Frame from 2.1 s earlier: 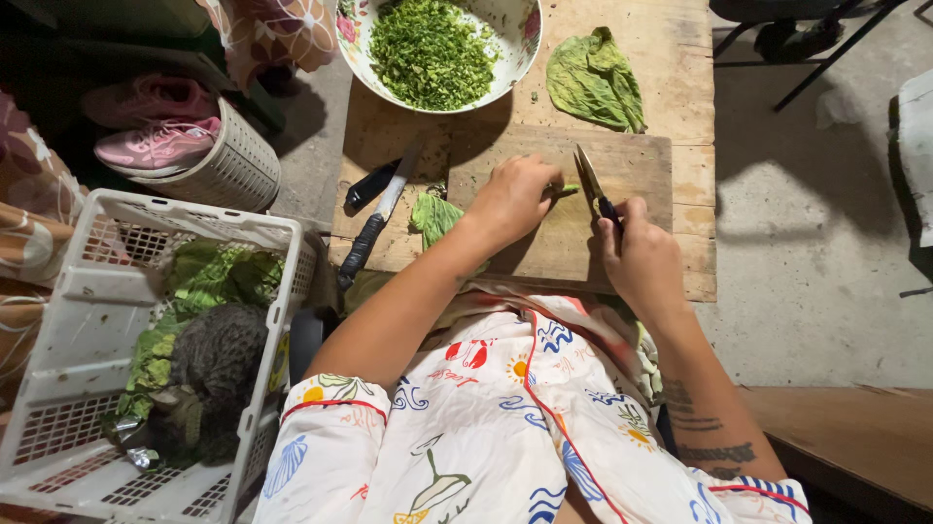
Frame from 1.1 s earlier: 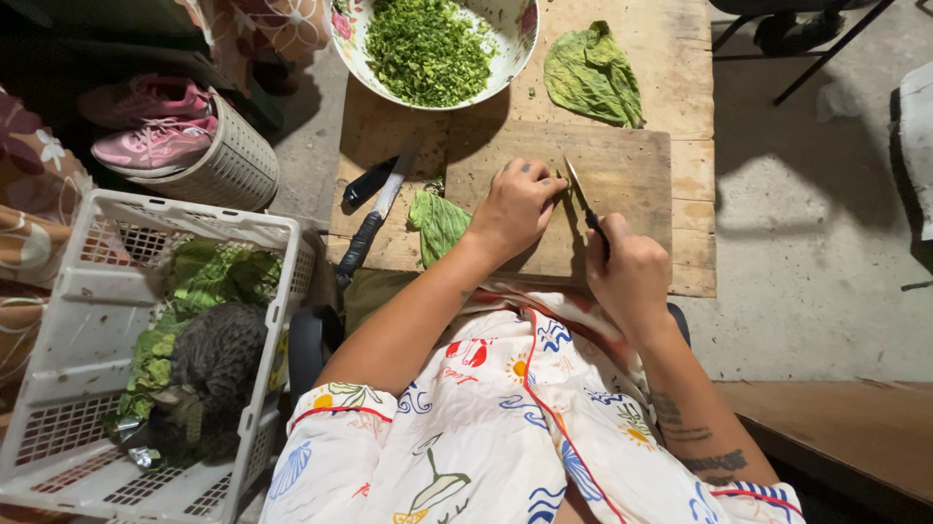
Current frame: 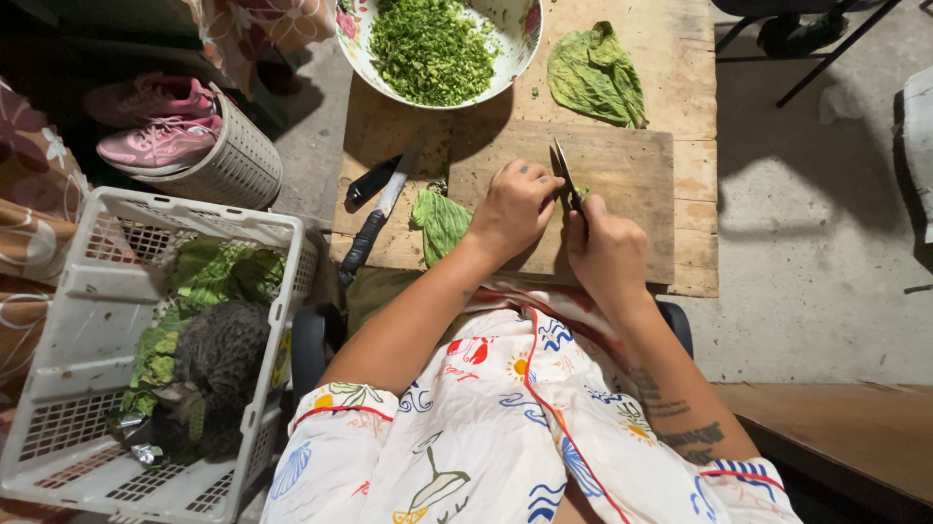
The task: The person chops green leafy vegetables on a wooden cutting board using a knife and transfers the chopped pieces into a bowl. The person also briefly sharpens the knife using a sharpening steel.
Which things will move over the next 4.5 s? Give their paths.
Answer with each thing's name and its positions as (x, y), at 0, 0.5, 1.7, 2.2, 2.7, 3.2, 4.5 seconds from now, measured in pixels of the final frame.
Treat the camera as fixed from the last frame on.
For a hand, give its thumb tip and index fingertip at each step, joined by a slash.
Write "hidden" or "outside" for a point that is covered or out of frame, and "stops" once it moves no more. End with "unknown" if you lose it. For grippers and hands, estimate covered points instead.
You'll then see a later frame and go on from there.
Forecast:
small black-handled knife: (569, 186) (576, 206) (578, 200) (568, 190) (582, 205) (565, 191) (573, 213)
right hand: (573, 212)/(586, 220) (578, 228)/(592, 234) (579, 224)/(593, 227) (574, 215)/(586, 218) (587, 229)/(596, 227) (568, 214)/(582, 220) (577, 240)/(590, 238)

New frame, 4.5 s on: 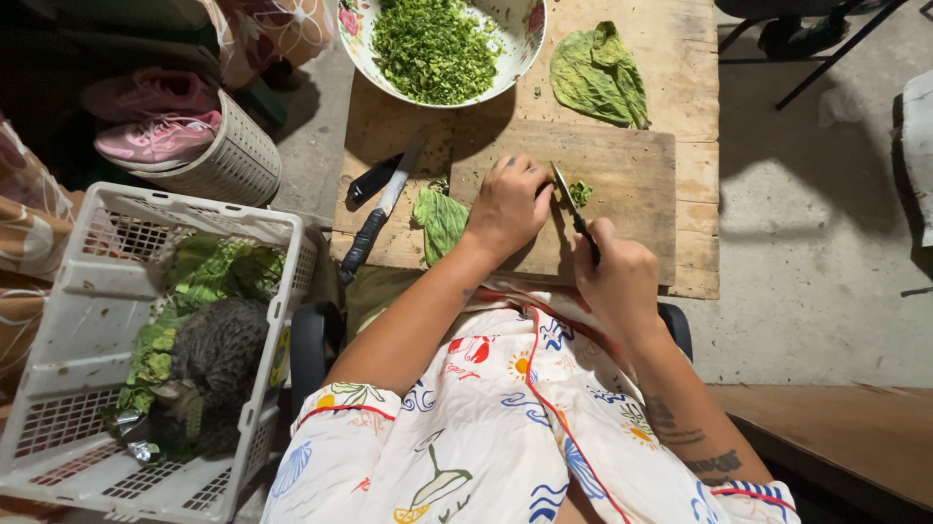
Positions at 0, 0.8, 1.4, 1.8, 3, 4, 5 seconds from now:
small black-handled knife: (573, 211) (578, 207) (561, 190) (571, 210) (558, 189) (559, 193) (562, 200)
right hand: (577, 238)/(590, 236) (582, 234)/(593, 232) (566, 215)/(578, 218) (576, 235)/(587, 238) (562, 216)/(574, 215) (565, 222)/(577, 225) (565, 224)/(579, 230)

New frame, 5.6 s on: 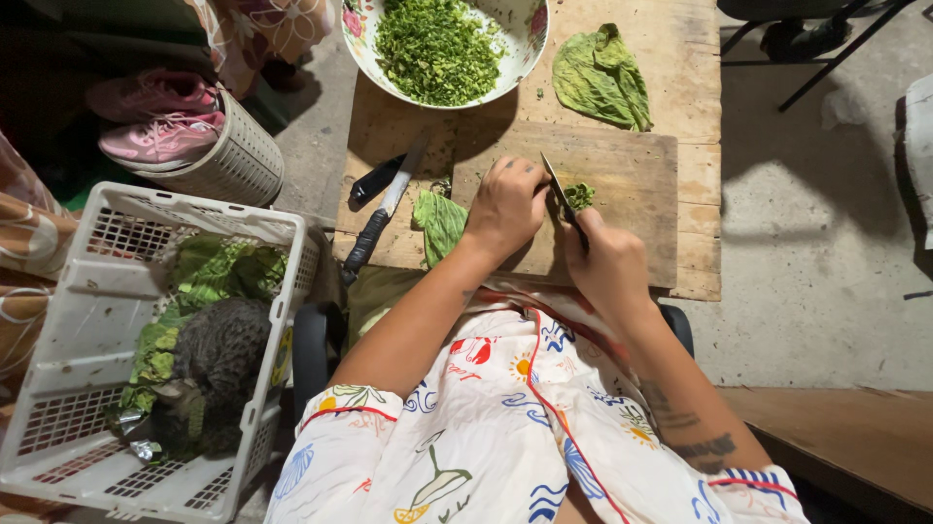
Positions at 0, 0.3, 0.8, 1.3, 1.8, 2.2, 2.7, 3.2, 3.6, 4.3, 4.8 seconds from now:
small black-handled knife: (566, 205) (557, 192) (569, 212) (555, 192) (568, 214) (553, 191) (577, 212) (565, 210) (552, 194) (559, 207) (573, 211)
right hand: (567, 227)/(582, 230) (561, 216)/(573, 219) (575, 237)/(586, 232) (560, 216)/(571, 217) (575, 239)/(585, 233) (557, 213)/(569, 216) (578, 235)/(592, 235) (569, 236)/(582, 232) (558, 220)/(569, 221) (564, 235)/(576, 235) (575, 235)/(590, 232)

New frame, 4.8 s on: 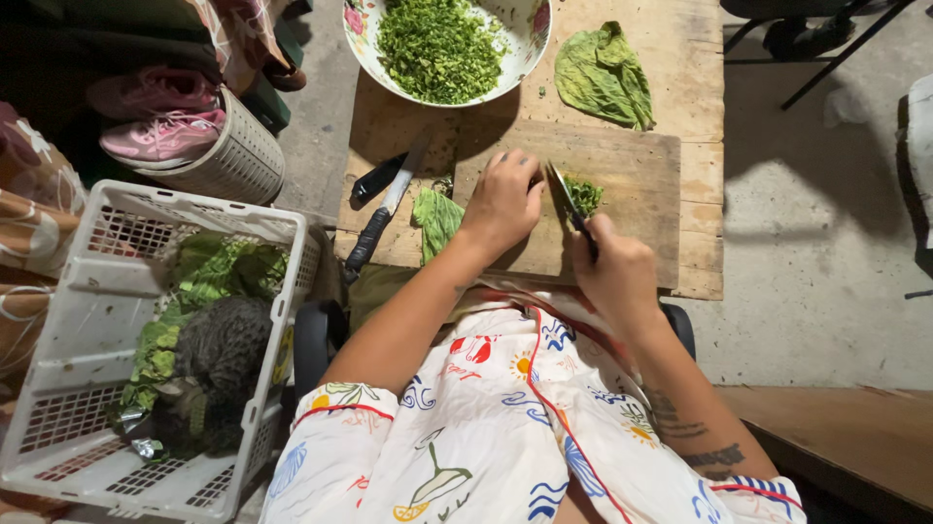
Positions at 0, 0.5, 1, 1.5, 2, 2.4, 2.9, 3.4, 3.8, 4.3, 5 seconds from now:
small black-handled knife: (573, 210) (612, 190) (614, 199) (612, 204) (604, 200) (604, 203) (592, 185) (598, 211) (591, 192) (584, 187) (582, 188)
left hand: (540, 186)/(533, 177) (566, 194)/(561, 162) (547, 178)/(543, 171) (579, 209)/(566, 180) (589, 191)/(591, 180) (587, 188)/(586, 180) (584, 186)/(579, 183) (576, 186)/(576, 181) (575, 187)/(577, 181) (571, 189)/(571, 184) (566, 186)/(568, 184)
right hand: (574, 234)/(589, 231) (620, 219)/(629, 221) (620, 226)/(630, 226) (615, 226)/(628, 226) (602, 222)/(615, 222) (606, 223)/(618, 221) (590, 210)/(603, 212) (597, 232)/(610, 232) (592, 214)/(604, 216) (583, 209)/(594, 213) (582, 212)/(594, 218)

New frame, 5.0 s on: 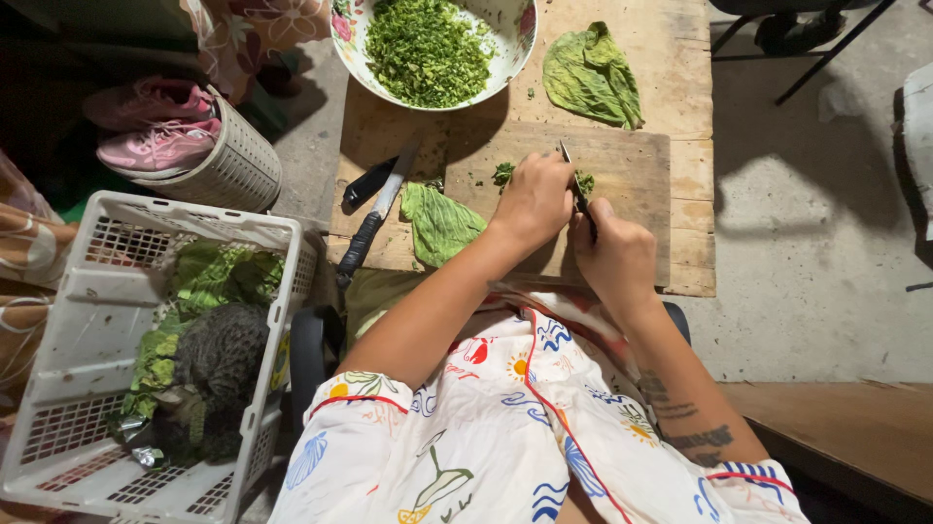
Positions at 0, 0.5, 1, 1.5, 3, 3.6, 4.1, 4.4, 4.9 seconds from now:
small black-handled knife: (579, 191) (622, 198) (596, 204) (593, 202) (593, 210) (598, 192) (583, 214) (600, 205) (599, 199)
bunch of sliced leafy greens: (582, 183) (576, 183) (581, 185) (580, 187) (579, 184) (583, 186) (558, 184) (538, 182) (556, 188)
left hand: (563, 188)/(565, 186) (570, 192)/(563, 184) (587, 196)/(581, 182) (569, 188)/(576, 185) (569, 188)/(572, 183) (568, 177)/(571, 171) (515, 202)/(538, 164) (523, 195)/(537, 185) (562, 170)/(560, 164)
right hand: (578, 214)/(591, 220) (628, 219)/(639, 222) (600, 224)/(611, 224) (594, 223)/(608, 222) (593, 227)/(607, 230) (598, 211)/(611, 213) (585, 237)/(600, 235) (601, 227)/(616, 224) (603, 220)/(616, 217)

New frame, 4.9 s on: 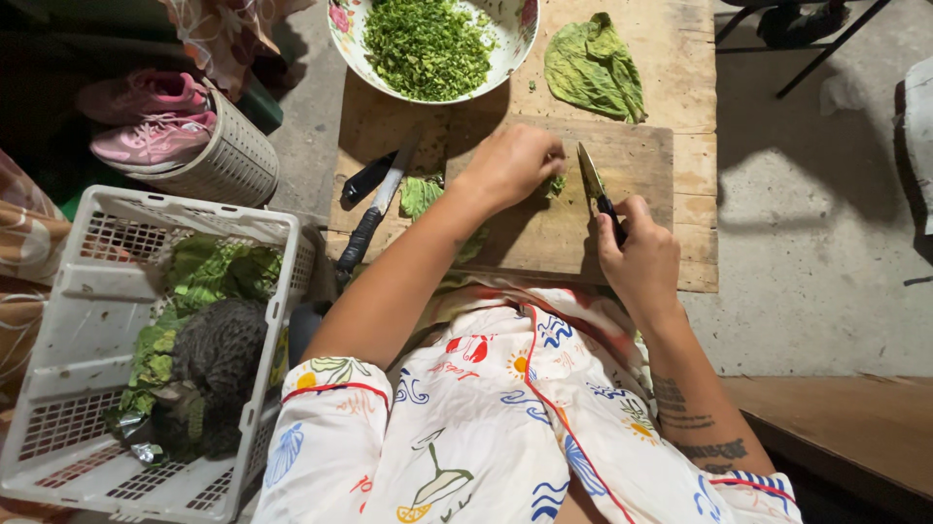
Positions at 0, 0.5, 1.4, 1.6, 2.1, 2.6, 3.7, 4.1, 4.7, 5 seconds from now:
small black-handled knife: (599, 194) (582, 200) (586, 195) (585, 194) (589, 199) (586, 199) (575, 199) (577, 199) (584, 183) (601, 196)
bunch of sliced leafy greens: (555, 183) (569, 181) (583, 179) (583, 178) (583, 178) (585, 181) (586, 182) (585, 180) (575, 178) (562, 177)
left hand: (562, 164)/(560, 159) (544, 194)/(556, 167) (559, 170)/(564, 170) (562, 171)/(567, 171) (559, 171)/(566, 168) (552, 182)/(558, 180) (557, 180)/(559, 174) (549, 182)/(554, 179) (542, 172)/(554, 173) (543, 188)/(546, 172)
right hand: (603, 215)/(616, 212) (584, 221)/(598, 216) (584, 215)/(598, 212) (584, 215)/(598, 212) (588, 215)/(602, 212) (586, 223)/(601, 220) (574, 219)/(588, 225) (581, 219)/(594, 221) (590, 207)/(602, 203) (607, 215)/(619, 216)

